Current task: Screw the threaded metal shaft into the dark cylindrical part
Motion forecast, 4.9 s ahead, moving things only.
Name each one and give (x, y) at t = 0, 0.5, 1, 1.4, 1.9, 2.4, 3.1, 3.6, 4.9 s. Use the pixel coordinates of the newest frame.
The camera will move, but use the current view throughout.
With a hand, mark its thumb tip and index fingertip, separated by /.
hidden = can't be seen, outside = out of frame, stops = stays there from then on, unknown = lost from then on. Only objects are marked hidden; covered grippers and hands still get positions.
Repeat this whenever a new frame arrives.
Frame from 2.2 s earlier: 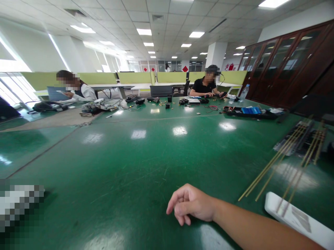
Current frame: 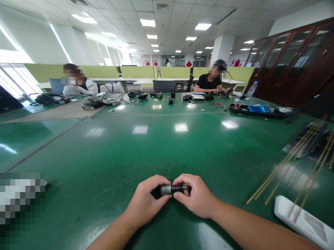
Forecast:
dark cylindrical part with metal shaft: (169, 190) (169, 190) (170, 191) (169, 191) (169, 191) (169, 191) (168, 191) (166, 190) (155, 176)
left hand: (168, 194)/(170, 187) (169, 194)/(170, 185) (168, 195)/(170, 186) (168, 196)/(169, 187) (170, 195)/(171, 186) (169, 195)/(170, 186) (167, 195)/(169, 185) (166, 195)/(167, 185) (157, 181)/(153, 171)
right hand: (177, 196)/(174, 190) (175, 193)/(173, 190) (176, 193)/(173, 191) (175, 194)/(173, 192) (176, 193)/(174, 191) (176, 193)/(175, 192) (176, 193)/(176, 192) (177, 192)/(177, 191) (179, 185)/(180, 188)

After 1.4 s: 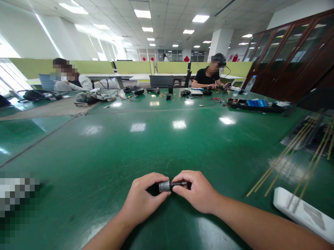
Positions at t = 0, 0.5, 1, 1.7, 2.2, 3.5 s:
dark cylindrical part with metal shaft: (168, 186) (168, 186) (167, 186) (166, 186) (165, 185) (153, 171)
left hand: (167, 190)/(168, 182) (169, 190)/(170, 180) (168, 190)/(169, 181) (166, 190)/(168, 180) (165, 190)/(166, 179) (155, 176)/(151, 166)
right hand: (175, 188)/(172, 186) (175, 188)/(174, 186) (175, 188)/(174, 186) (176, 188)/(175, 186) (176, 187)/(176, 186) (178, 180)/(180, 182)

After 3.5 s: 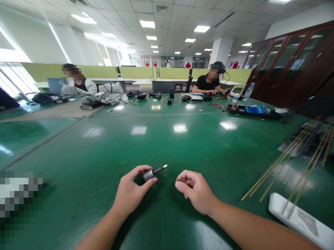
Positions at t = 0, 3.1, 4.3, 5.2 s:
right hand: (176, 182)/(177, 184) (178, 228)/(167, 214) (175, 208)/(170, 194) (174, 198)/(170, 187)

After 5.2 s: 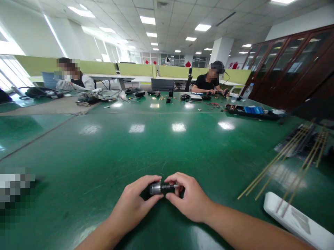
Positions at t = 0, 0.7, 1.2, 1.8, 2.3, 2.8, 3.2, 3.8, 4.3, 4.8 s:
left hand: (158, 194)/(160, 180) (160, 194)/(162, 182) (161, 198)/(164, 186) (160, 198)/(163, 188) (159, 197)/(161, 187) (158, 197)/(161, 187) (158, 197)/(161, 186) (156, 196)/(159, 185) (156, 196)/(158, 185) (154, 195)/(156, 184)
right hand: (170, 197)/(166, 186) (170, 194)/(166, 189) (169, 196)/(167, 192) (168, 197)/(165, 194) (168, 197)/(166, 194) (169, 196)/(167, 194) (169, 197)/(168, 194) (169, 195)/(168, 194) (169, 194)/(169, 193) (170, 192)/(170, 191)

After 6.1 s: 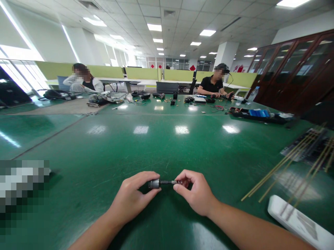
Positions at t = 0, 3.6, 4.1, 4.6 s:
right hand: (176, 186)/(177, 185) (174, 209)/(164, 203) (173, 212)/(163, 203) (175, 203)/(169, 181)

